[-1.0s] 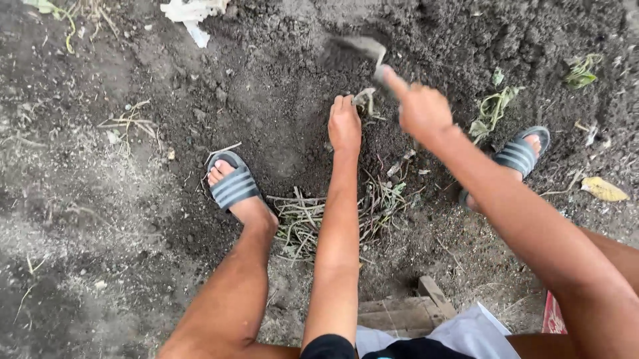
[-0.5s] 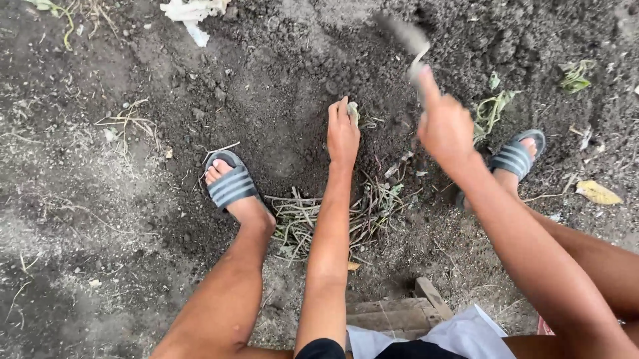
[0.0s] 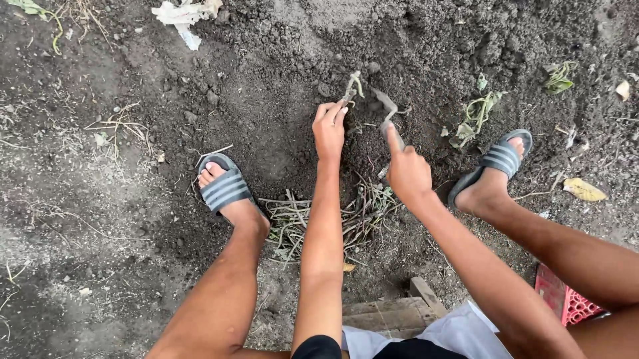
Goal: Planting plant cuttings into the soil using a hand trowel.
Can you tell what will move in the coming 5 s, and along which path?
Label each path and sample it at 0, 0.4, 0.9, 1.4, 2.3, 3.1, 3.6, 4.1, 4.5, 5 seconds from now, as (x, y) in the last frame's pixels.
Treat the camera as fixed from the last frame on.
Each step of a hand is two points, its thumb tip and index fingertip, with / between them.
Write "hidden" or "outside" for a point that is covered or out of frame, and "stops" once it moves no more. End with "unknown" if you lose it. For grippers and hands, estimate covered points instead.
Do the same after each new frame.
metal hand trowel: (387, 108) (376, 116) (376, 140) (392, 114) (375, 106) (369, 123) (363, 131) (362, 141) (320, 217) (331, 223)
short pale green plant cutting: (351, 90) (345, 101) (341, 103) (329, 110) stops
left hand: (340, 109)/(340, 103) (339, 116)/(337, 108) (334, 118)/(335, 108) (353, 110)/(313, 87) (361, 122)/(327, 88) (369, 135)/(331, 106) (367, 135)/(333, 109) (336, 192)/(315, 167) (320, 218)/(312, 208) (301, 219)/(292, 202)
right hand: (394, 169)/(389, 130) (387, 174)/(381, 136) (384, 194)/(385, 160) (396, 179)/(401, 141) (399, 164)/(392, 128) (395, 170)/(387, 140) (384, 177)/(380, 147) (374, 197)/(381, 169) (339, 255)/(342, 230) (360, 257)/(356, 227)

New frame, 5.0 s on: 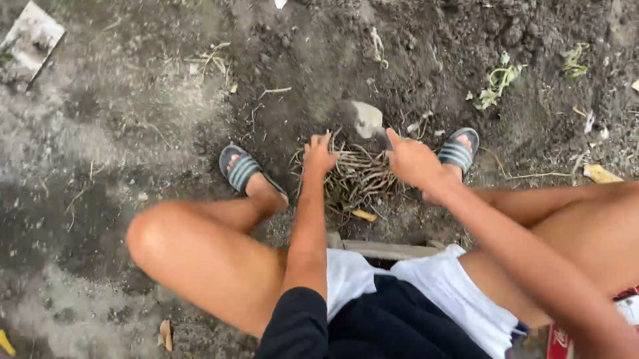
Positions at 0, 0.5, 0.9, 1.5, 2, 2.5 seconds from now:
metal hand trowel: (370, 123) (364, 114) (363, 109) (369, 116) stops
long bare stem cuttings: hidden (331, 142) (308, 90) (325, 67) (261, 62) (333, 130)
left hand: (338, 153)/(332, 140) (338, 159)/(331, 164) (285, 106)/(286, 111) (301, 72)/(306, 84) (299, 81)/(301, 72) (348, 134)/(335, 138)
right hand: (390, 154)/(390, 132) (387, 145)/(375, 124) (382, 136)/(376, 114) (389, 142)/(383, 124) stops

